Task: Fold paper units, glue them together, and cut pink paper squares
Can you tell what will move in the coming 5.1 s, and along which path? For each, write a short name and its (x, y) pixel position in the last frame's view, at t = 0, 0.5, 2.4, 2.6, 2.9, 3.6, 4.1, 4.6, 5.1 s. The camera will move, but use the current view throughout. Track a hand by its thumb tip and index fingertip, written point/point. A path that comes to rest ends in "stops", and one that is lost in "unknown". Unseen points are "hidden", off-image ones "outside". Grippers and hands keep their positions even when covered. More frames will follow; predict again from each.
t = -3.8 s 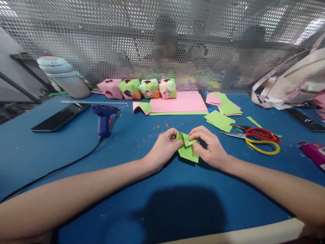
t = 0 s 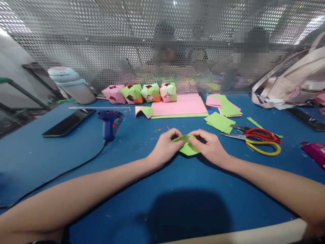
folded green paper unit: (187, 145) (190, 139) (186, 145) (185, 146) (186, 147) (188, 148) (187, 149) (187, 147) (185, 140)
left hand: (185, 139)/(181, 140) (186, 141)/(185, 142) (183, 136)/(190, 141) (182, 136)/(190, 141) (184, 141)/(190, 141) (186, 140)/(191, 142) (187, 138)/(190, 141) (186, 140)/(186, 143) (184, 138)/(187, 132)

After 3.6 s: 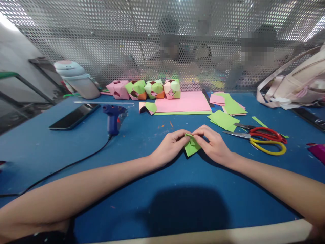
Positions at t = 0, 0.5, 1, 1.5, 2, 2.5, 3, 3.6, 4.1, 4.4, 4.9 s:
folded green paper unit: (191, 145) (191, 146) (191, 144) (189, 137) (190, 140) (191, 142) (191, 146) stops
left hand: (190, 137)/(194, 139) (191, 135)/(194, 138) (190, 137)/(189, 140) (188, 135)/(191, 129) (190, 132)/(194, 136) (190, 133)/(193, 137) (190, 136)/(191, 142) (192, 137)/(194, 140) (191, 137)/(192, 141) (191, 138)/(192, 141) (189, 141)/(192, 144)
right hand: (196, 138)/(192, 138) (194, 139)/(193, 137) (194, 138)/(193, 140) (196, 135)/(197, 138) (197, 133)/(196, 139) (197, 135)/(196, 140) (196, 137)/(195, 143) (196, 139)/(196, 146) (192, 141)/(194, 145) (193, 140)/(195, 146) (193, 141)/(192, 145)

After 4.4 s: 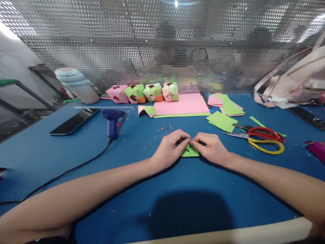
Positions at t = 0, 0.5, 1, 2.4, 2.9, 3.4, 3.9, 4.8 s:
folded green paper unit: (190, 150) (189, 149) (188, 150) (188, 147) (188, 147) (189, 147) (189, 146) (189, 144)

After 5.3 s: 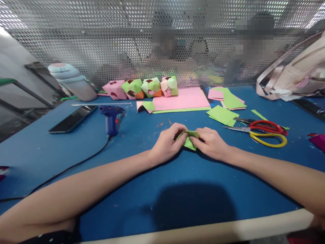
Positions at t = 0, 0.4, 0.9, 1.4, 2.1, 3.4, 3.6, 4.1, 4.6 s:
right hand: (191, 138)/(197, 145) (191, 139)/(193, 143) (193, 137)/(191, 140) (192, 136)/(195, 143) (192, 137)/(193, 141) (192, 137)/(195, 143) (191, 138)/(195, 143) (189, 142)/(190, 139) (192, 139)/(195, 142)

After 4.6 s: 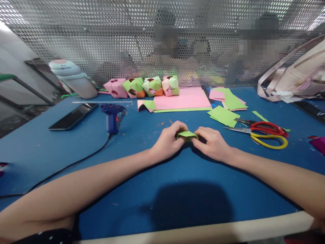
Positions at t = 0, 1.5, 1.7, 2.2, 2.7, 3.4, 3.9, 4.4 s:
folded green paper unit: (187, 135) (186, 136) (178, 130) (153, 126) (152, 126) (152, 125) (153, 125) hidden
small stack of green paper squares: (224, 117) (224, 117) (224, 117) (224, 117) (219, 114) (225, 110) (219, 114) (217, 113)
left hand: (184, 136)/(187, 134) (187, 127)/(192, 126) (181, 121)/(184, 124) (159, 122)/(156, 124) (159, 123)/(160, 118) (161, 125)/(161, 121) (160, 127)/(161, 123) (161, 129)/(163, 127)
right hand: (193, 139)/(196, 142) (194, 133)/(197, 141) (195, 132)/(194, 140) (194, 132)/(193, 140) (222, 123)/(224, 117) (231, 110)/(230, 112) (223, 114)/(231, 122) (218, 121)/(225, 119)

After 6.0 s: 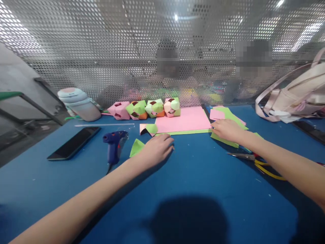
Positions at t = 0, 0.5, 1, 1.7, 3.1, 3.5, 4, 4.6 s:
left hand: (173, 146)/(173, 145) (186, 146)/(184, 142) (188, 142)/(185, 139) (187, 143)/(185, 138) (184, 128)/(184, 127) (185, 128)/(183, 128) (181, 124)/(180, 125) (180, 125)/(181, 123)
right hand: (213, 129)/(214, 130) (213, 126)/(213, 128) (213, 121)/(211, 124) (201, 125)/(204, 126) (210, 126)/(212, 128) (210, 120)/(211, 122) (208, 125)/(210, 127) (208, 127)/(209, 128)

